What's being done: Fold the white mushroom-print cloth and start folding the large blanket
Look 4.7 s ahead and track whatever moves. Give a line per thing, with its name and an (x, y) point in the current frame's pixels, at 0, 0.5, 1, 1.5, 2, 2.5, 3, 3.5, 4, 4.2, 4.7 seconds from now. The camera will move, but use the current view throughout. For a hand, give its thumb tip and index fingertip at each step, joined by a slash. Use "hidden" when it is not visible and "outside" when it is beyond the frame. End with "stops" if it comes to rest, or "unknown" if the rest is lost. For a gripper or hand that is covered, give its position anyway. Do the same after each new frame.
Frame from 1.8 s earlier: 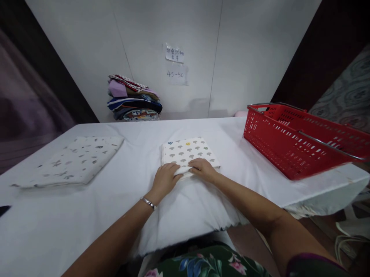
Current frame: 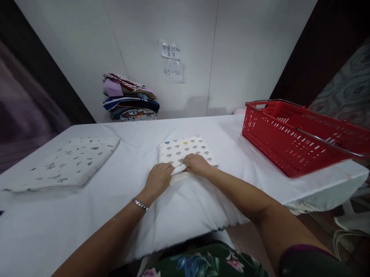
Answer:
white mushroom-print cloth: (186, 152) (186, 155) (186, 154) (185, 155) (185, 155) (185, 156) (190, 160) (188, 158) (188, 163) (187, 162) (192, 164)
left hand: (168, 175)/(175, 172) (169, 176)/(175, 174) (172, 179)/(179, 170) (178, 178)/(183, 169) (179, 177)/(184, 169) (178, 178)/(183, 169) (170, 181)/(185, 172) (175, 183)/(182, 172) (174, 184)/(182, 172) (173, 183)/(182, 172) (164, 172)/(175, 166)
right hand: (184, 169)/(184, 165) (189, 170)/(186, 171) (189, 174)/(185, 172) (208, 171)/(201, 165) (207, 170)/(201, 163) (204, 154)/(209, 147) (208, 163)/(211, 150) (185, 188)/(178, 169) (179, 161)/(177, 151) (180, 156)/(178, 148) (195, 147)/(198, 144)

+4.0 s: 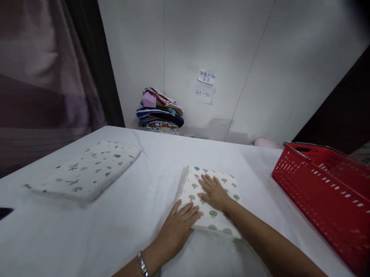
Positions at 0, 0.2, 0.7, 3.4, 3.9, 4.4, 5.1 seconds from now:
white mushroom-print cloth: (209, 201) (209, 201) (213, 202) (215, 185) (215, 196) (212, 201) (211, 209)
left hand: (190, 227)/(203, 215) (188, 226)/(203, 214) (181, 207)/(194, 202) unknown
right hand: (199, 195)/(198, 180) (201, 189)/(199, 177) (218, 180)/(220, 175) (216, 204)/(222, 193) (216, 216)/(223, 194) (213, 216)/(218, 197) (220, 210)/(216, 208)

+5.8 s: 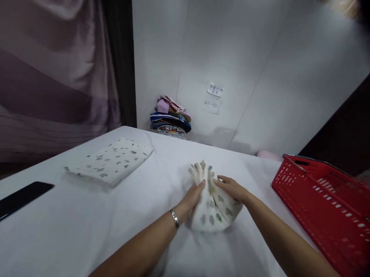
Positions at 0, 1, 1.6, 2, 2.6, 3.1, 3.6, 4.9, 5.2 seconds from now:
white mushroom-print cloth: (212, 200) (221, 200) (222, 195) stops
left hand: (205, 181)/(209, 184) (206, 193)/(208, 197) (198, 184)/(198, 183) (196, 182)/(194, 181) (193, 181)/(190, 180) (196, 186)/(194, 193) (199, 189)/(197, 195) (196, 189)/(194, 194) (197, 187)/(197, 192)
right hand: (215, 183)/(214, 179) (234, 186)/(235, 177) (204, 197)/(201, 189) (198, 195)/(195, 183) (201, 191)/(198, 184) (200, 191)/(197, 185) (203, 188)/(199, 184) (203, 197)/(197, 186) (200, 196)/(198, 184)

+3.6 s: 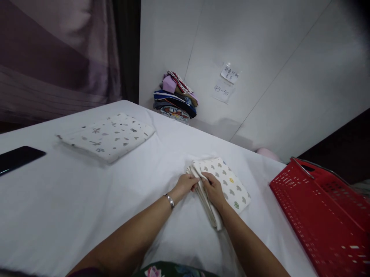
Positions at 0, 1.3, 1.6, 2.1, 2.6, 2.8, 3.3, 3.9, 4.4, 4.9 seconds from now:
left hand: (200, 179)/(196, 184) (196, 178)/(194, 183) (197, 176)/(196, 181) (196, 179)/(196, 182) (196, 177)/(196, 180) (197, 171)/(197, 178) (194, 168)/(192, 173) (191, 167)/(191, 173) (191, 166)/(191, 171) (193, 168)/(198, 168)
right hand: (204, 178)/(200, 174) (202, 187)/(198, 175) (199, 186)/(198, 173) (200, 187)/(195, 174) (198, 188)/(194, 174) (199, 190)/(194, 174) (196, 194)/(193, 175) (205, 218)/(198, 200) (210, 219)/(202, 205) (224, 226)/(216, 209)

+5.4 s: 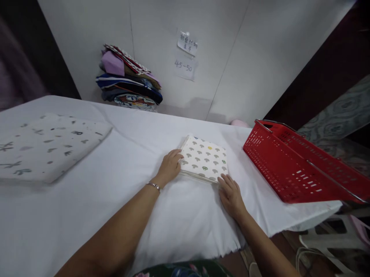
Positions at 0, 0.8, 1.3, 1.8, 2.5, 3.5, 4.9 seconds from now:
left hand: (176, 163)/(184, 160) (195, 172)/(198, 168) (195, 172)/(197, 169) (195, 175)/(198, 169) (195, 174)/(198, 169) (194, 173)/(197, 170) (189, 170)/(196, 167)
right hand: (223, 190)/(218, 178) (208, 179)/(206, 171) (211, 177)/(206, 173) (211, 177)/(206, 173) (209, 176)/(206, 172) (209, 175)/(205, 171) (217, 181)/(214, 171)

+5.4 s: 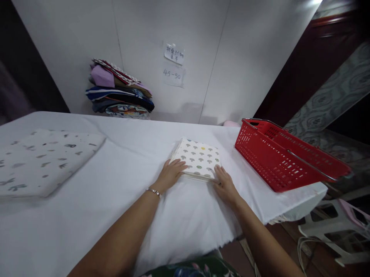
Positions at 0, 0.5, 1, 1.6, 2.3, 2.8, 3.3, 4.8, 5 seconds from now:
left hand: (181, 171)/(188, 167) (179, 171)/(185, 166) (173, 171)/(182, 166) (175, 172)/(182, 166) (176, 163)/(179, 164) (180, 152)/(177, 152) (174, 152)/(174, 153) (178, 141)/(177, 145) (180, 141)/(177, 144)
right hand: (213, 181)/(213, 167) (203, 174)/(203, 164) (203, 174)/(203, 165) (191, 172)/(191, 163) (205, 157)/(206, 151) (216, 154)/(219, 151) (215, 154)/(217, 151) (213, 155)/(213, 152) (213, 155)/(213, 152)

